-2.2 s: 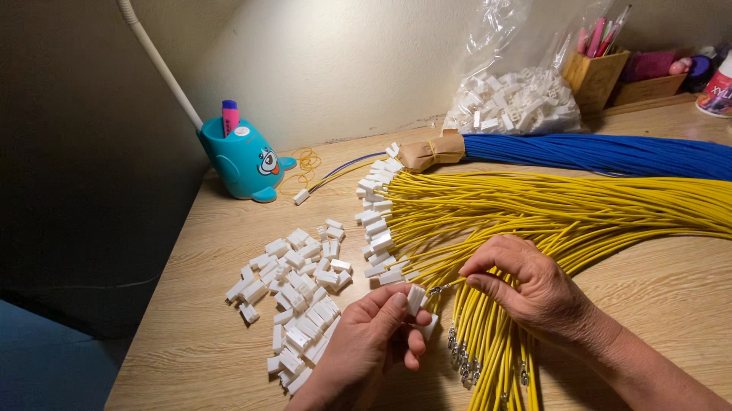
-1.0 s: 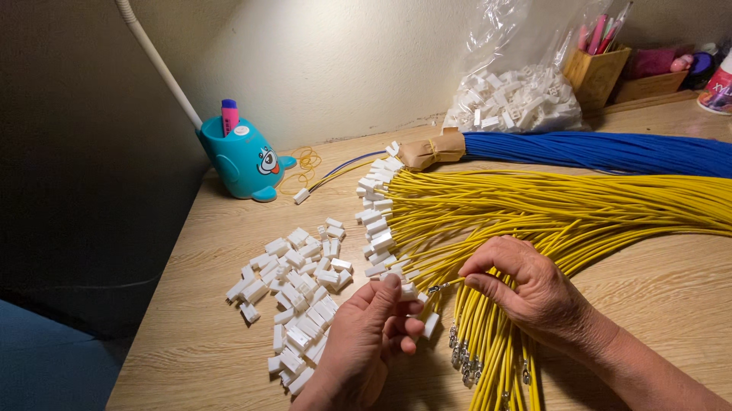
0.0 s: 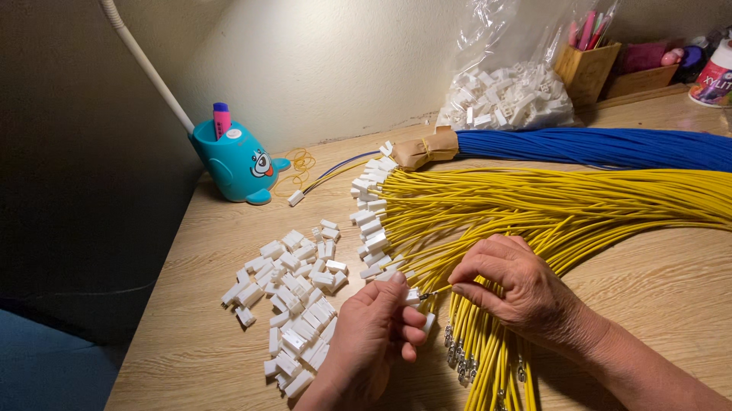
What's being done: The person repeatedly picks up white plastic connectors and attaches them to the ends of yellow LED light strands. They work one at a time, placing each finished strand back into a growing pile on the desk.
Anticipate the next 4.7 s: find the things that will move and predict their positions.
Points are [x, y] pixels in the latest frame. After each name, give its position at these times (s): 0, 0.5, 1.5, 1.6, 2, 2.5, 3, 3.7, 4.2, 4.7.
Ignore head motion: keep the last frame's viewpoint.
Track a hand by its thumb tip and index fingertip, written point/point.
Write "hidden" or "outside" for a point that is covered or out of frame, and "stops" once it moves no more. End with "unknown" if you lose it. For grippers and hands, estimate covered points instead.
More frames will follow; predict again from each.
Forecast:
left hand: [402, 275]/[404, 298] [414, 276]/[417, 283] [422, 291]/[422, 278] [423, 294]/[423, 280] [424, 296]/[424, 282] [420, 296]/[419, 282] [429, 298]/[430, 284] [423, 317]/[427, 289] [416, 293]/[418, 293] [418, 309]/[421, 300]
right hand: [452, 287]/[453, 286] [449, 287]/[457, 289] [445, 286]/[444, 281] [447, 283]/[446, 281] [446, 285]/[450, 285] [446, 288]/[445, 286] [443, 289]/[446, 290] [466, 278]/[456, 268] [448, 311]/[437, 312] [459, 298]/[449, 291]

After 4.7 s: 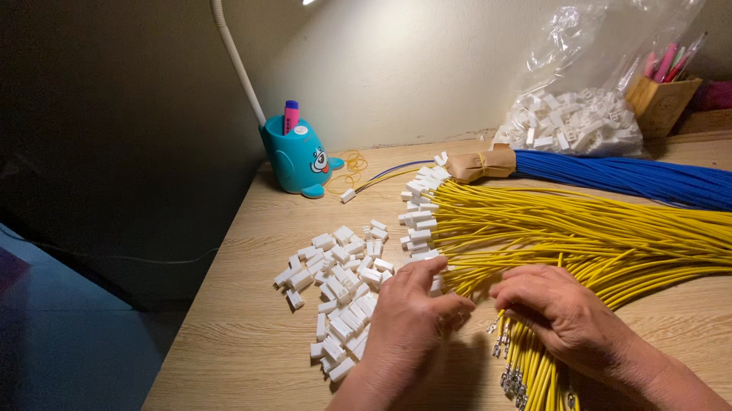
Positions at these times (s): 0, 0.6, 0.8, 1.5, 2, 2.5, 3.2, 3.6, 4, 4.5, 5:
white plastic connector: hidden hidden hidden [447, 295] [463, 298] [467, 298] [469, 297] [470, 296] [464, 280] hidden hidden
yellow wire with metal terminal: [501, 313] [491, 319] [493, 311] [500, 289] [497, 298] [493, 299] [494, 298] [494, 298] [481, 281] hidden hidden
left hand: [465, 318]/[470, 309] [384, 287]/[376, 282] [381, 263]/[379, 261] [442, 283]/[445, 287] [452, 286]/[454, 290] [462, 287]/[452, 289] [474, 303]/[474, 290] [479, 303]/[477, 291] [466, 288]/[466, 273] [396, 268]/[393, 253] [479, 346]/[473, 280]
right hand: [508, 314]/[497, 305] [492, 321]/[491, 316] [496, 310]/[491, 305] [509, 292]/[509, 287] [503, 302]/[505, 297] [501, 303]/[503, 301] [501, 300]/[503, 295] [499, 297]/[503, 295] [486, 293]/[481, 280] [503, 324]/[500, 328] [512, 298]/[500, 295]

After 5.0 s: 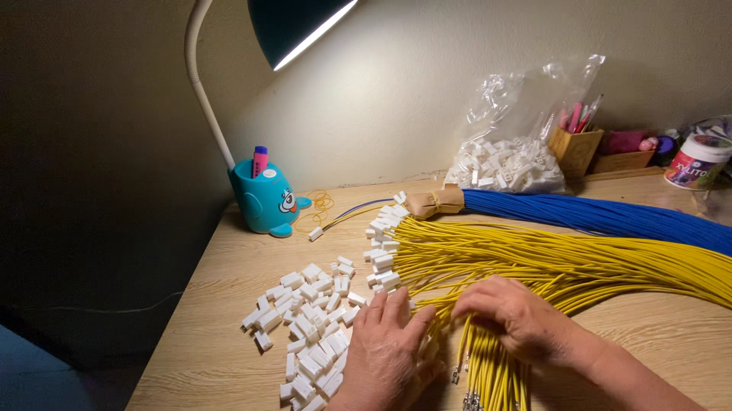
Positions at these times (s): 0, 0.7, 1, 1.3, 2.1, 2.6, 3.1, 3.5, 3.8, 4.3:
yellow wire with metal terminal: hidden hidden hidden hidden [454, 316] [449, 310] [452, 273] [450, 280] [493, 307] [449, 295]
left hand: [442, 370]/[433, 308] [394, 256]/[411, 235] [388, 299]/[410, 253] [381, 317]/[396, 255] [354, 305]/[351, 306] [360, 287]/[358, 295] outside [426, 294]/[430, 279] [425, 304]/[427, 285] [425, 306]/[427, 290]
right hand: [466, 322]/[457, 320] [441, 253]/[440, 242] [436, 280]/[430, 236] [457, 288]/[434, 257] [458, 316]/[451, 309] [457, 309]/[452, 303] [458, 278]/[454, 275] [457, 284]/[451, 281] [474, 284]/[469, 294] [458, 313]/[448, 311]

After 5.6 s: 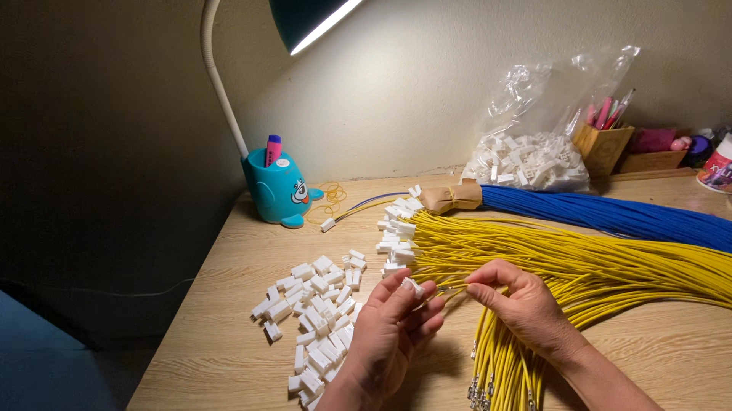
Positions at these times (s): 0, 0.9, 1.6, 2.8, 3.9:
white plastic connector: [412, 287] [429, 296] [431, 298] hidden hidden
yellow wire with metal terminal: [463, 287] [458, 292] [454, 299] hidden hidden
yellow wire with metal terminal: hidden hidden hidden [473, 330] [462, 299]
left hand: [413, 286]/[409, 278] [420, 288]/[414, 290] [436, 295]/[423, 297] [362, 343]/[360, 327] [402, 338]/[395, 331]
right hand: [468, 289]/[468, 286] [467, 294]/[464, 292] [459, 299]/[460, 299] [471, 317]/[481, 320] [467, 302]/[462, 294]

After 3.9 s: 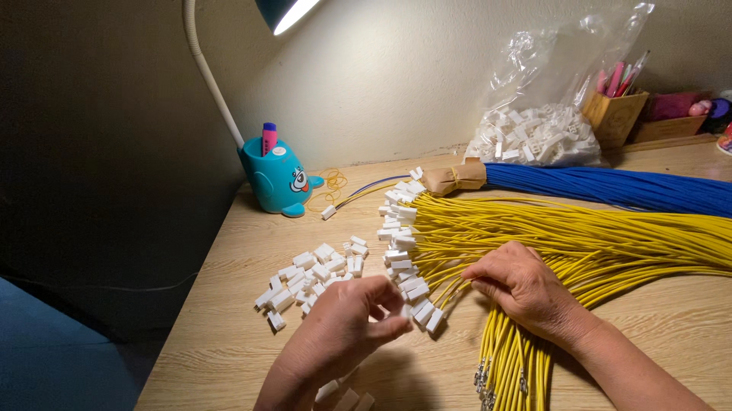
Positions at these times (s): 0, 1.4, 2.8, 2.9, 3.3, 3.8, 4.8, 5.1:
white plastic connector: [405, 312] [437, 286] [442, 283] [440, 284] [438, 283] [448, 287] [459, 330] [459, 330]
yellow wire with metal terminal: [467, 282] [470, 274] [476, 272] [476, 273] [474, 276] [471, 281] [477, 305] [477, 305]
left hand: [404, 324]/[397, 317] [429, 284]/[436, 284] [436, 288]/[439, 277] [437, 291]/[439, 277] [436, 287]/[438, 277] [446, 287]/[448, 282] [363, 338]/[356, 308] [375, 310]/[349, 304]
right hand: [472, 285]/[466, 277] [475, 275]/[470, 272] [476, 279]/[474, 273] [476, 280]/[473, 274] [475, 281]/[470, 279] [465, 283]/[469, 281] [484, 355]/[483, 350] [484, 361]/[486, 355]

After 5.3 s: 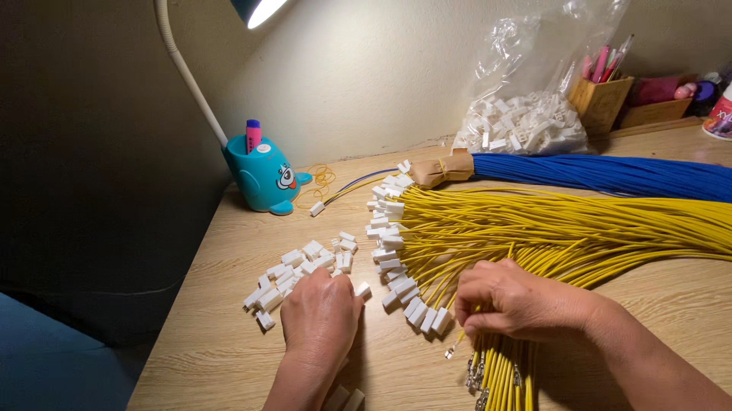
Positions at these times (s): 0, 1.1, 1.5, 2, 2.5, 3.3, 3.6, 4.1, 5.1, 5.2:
white plastic connector: hidden [416, 288] [414, 286] [426, 285] [432, 283] [449, 326] stops
yellow wire with metal terminal: [462, 333] [451, 278] [448, 279] [445, 281] [444, 284] [462, 301] stops
white plastic connector: hidden hidden hidden hidden hidden hidden hidden hidden [401, 308] [410, 280]
yellow wire with metal terminal: hidden hidden hidden hidden hidden hidden [474, 321] [456, 291] [448, 272] [448, 272]
left hand: [353, 298]/[340, 300] [424, 304]/[423, 277] [423, 299]/[420, 274] [430, 293]/[427, 275] [434, 291]/[430, 277] [346, 297]/[348, 288] [343, 317]/[349, 311] [340, 316]/[341, 317] [407, 319]/[403, 302] [418, 286]/[419, 271]
right hand: [463, 332]/[468, 327] [459, 278]/[455, 276] [455, 280]/[452, 277] [447, 284]/[450, 283] [443, 284]/[448, 285] [481, 334]/[489, 335] [476, 316]/[476, 317] [459, 292]/[453, 291] [456, 275]/[449, 281] [457, 272]/[453, 278]

